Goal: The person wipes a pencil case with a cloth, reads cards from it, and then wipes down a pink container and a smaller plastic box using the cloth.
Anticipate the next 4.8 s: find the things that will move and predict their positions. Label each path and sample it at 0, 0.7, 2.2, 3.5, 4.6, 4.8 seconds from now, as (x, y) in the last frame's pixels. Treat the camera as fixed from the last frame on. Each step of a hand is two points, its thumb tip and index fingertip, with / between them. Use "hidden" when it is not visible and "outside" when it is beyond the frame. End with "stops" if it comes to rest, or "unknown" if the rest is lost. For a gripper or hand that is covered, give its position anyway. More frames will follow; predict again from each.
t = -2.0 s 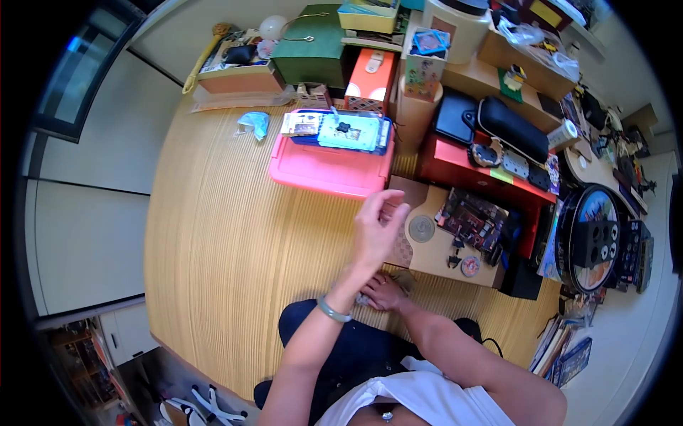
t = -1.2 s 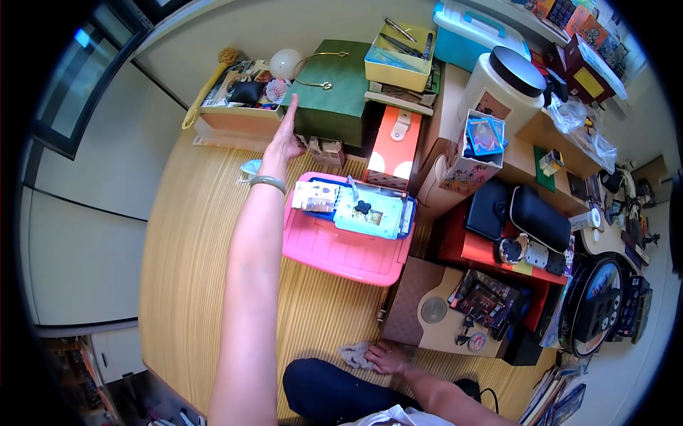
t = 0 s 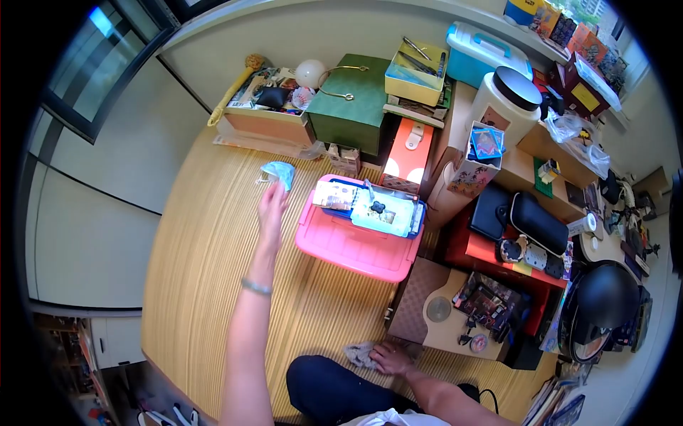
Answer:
turquoise plastic box with white lid: (486, 53) (486, 53) (209, 296) (260, 394) stops
grey cleaning cloth: (361, 355) (361, 354) (362, 352) (258, 413) (248, 397) (261, 388)
left hand: (279, 186)/(281, 185) (324, 175)/(325, 167) (193, 340)/(204, 325) (272, 421)/(259, 413) stops
right hand: (375, 366)/(370, 355) (374, 367)/(368, 354) (377, 361)/(371, 352) (277, 418)/(267, 420) (257, 398)/(243, 395) (277, 395)/(263, 389)

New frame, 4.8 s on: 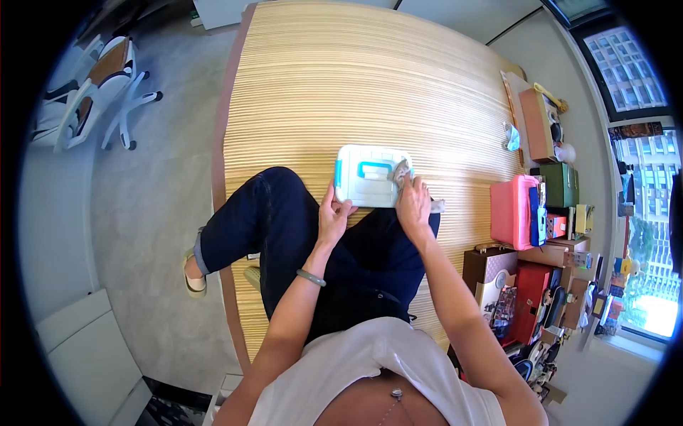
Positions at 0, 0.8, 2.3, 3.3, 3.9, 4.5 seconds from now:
grey cleaning cloth: (404, 175) (351, 175) (411, 167) (374, 190) (400, 201) (346, 165)
left hand: (351, 200)/(337, 177) (350, 203)/(337, 177) (353, 202)/(338, 179) (319, 193)/(335, 183) (321, 190)/(339, 182) (335, 192)/(345, 184)
right hand: (404, 195)/(406, 178) (358, 192)/(350, 176) (412, 187)/(414, 174) (367, 203)/(367, 193) (390, 219)/(386, 216) (351, 166)/(347, 161)

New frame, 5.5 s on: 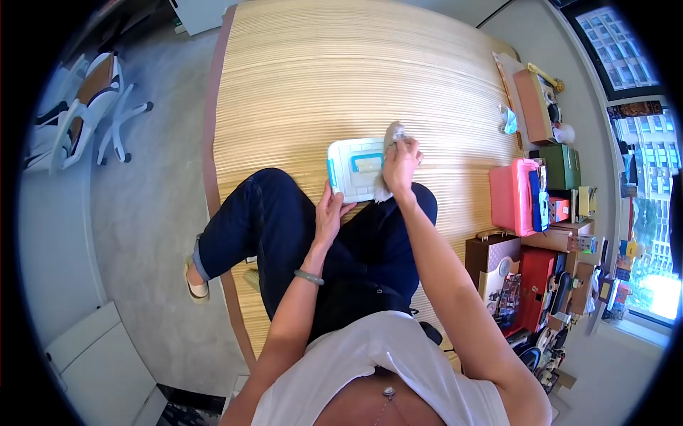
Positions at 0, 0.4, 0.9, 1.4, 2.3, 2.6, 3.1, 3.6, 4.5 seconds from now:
turquoise plastic box with white lid: (360, 169) (369, 166) (357, 173) (377, 194) (342, 232) (346, 250) (343, 226) (356, 268) (367, 282)
grey cleaning cloth: (392, 144) (333, 187) (404, 162) (413, 230) (395, 230) (410, 222) (396, 241) (400, 245) (415, 318)
left hand: (340, 192)/(333, 176) (338, 203)/(342, 186) (333, 191)/(322, 176) (344, 234)/(328, 220) (321, 224)/(329, 223) (333, 229)/(344, 233) (323, 221)/(336, 225) (336, 239)/(342, 234) (338, 267)/(342, 261)
right hand: (391, 152)/(392, 142) (352, 193)/(340, 186) (415, 170)/(414, 162) (423, 197)/(421, 184) (382, 275)/(376, 256) (384, 266)/(378, 245) (377, 285)/(373, 261) (387, 221)/(374, 223) (409, 307)/(403, 284)

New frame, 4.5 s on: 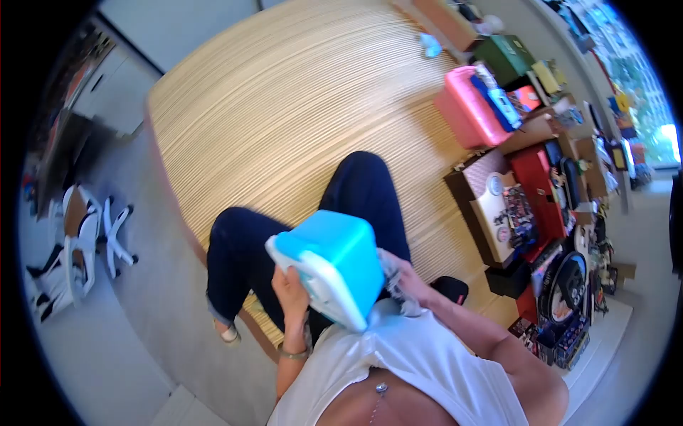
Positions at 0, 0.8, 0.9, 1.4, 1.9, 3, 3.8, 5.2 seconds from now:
turquoise plastic box with white lid: (329, 266) (266, 197) (269, 194) (287, 177) (284, 203) (248, 184) (264, 185) (295, 257)
grey cleaning cloth: (394, 281) (328, 223) (322, 224) (347, 221) (323, 142) (283, 202) (310, 149) (325, 207)
left hand: (292, 264)/(298, 257) (241, 217)/(264, 208) (244, 215)/(268, 206) (258, 216)/(230, 193) (240, 223)/(260, 208) (232, 229)/(247, 207) (246, 236)/(244, 217) (259, 265)/(268, 241)
right hand: (380, 273)/(366, 252) (328, 203)/(320, 182) (328, 207)/(327, 179) (343, 161)/(327, 156) (312, 154)/(311, 129) (281, 256)/(261, 224) (296, 188)/(291, 154) (294, 204)/(271, 175)

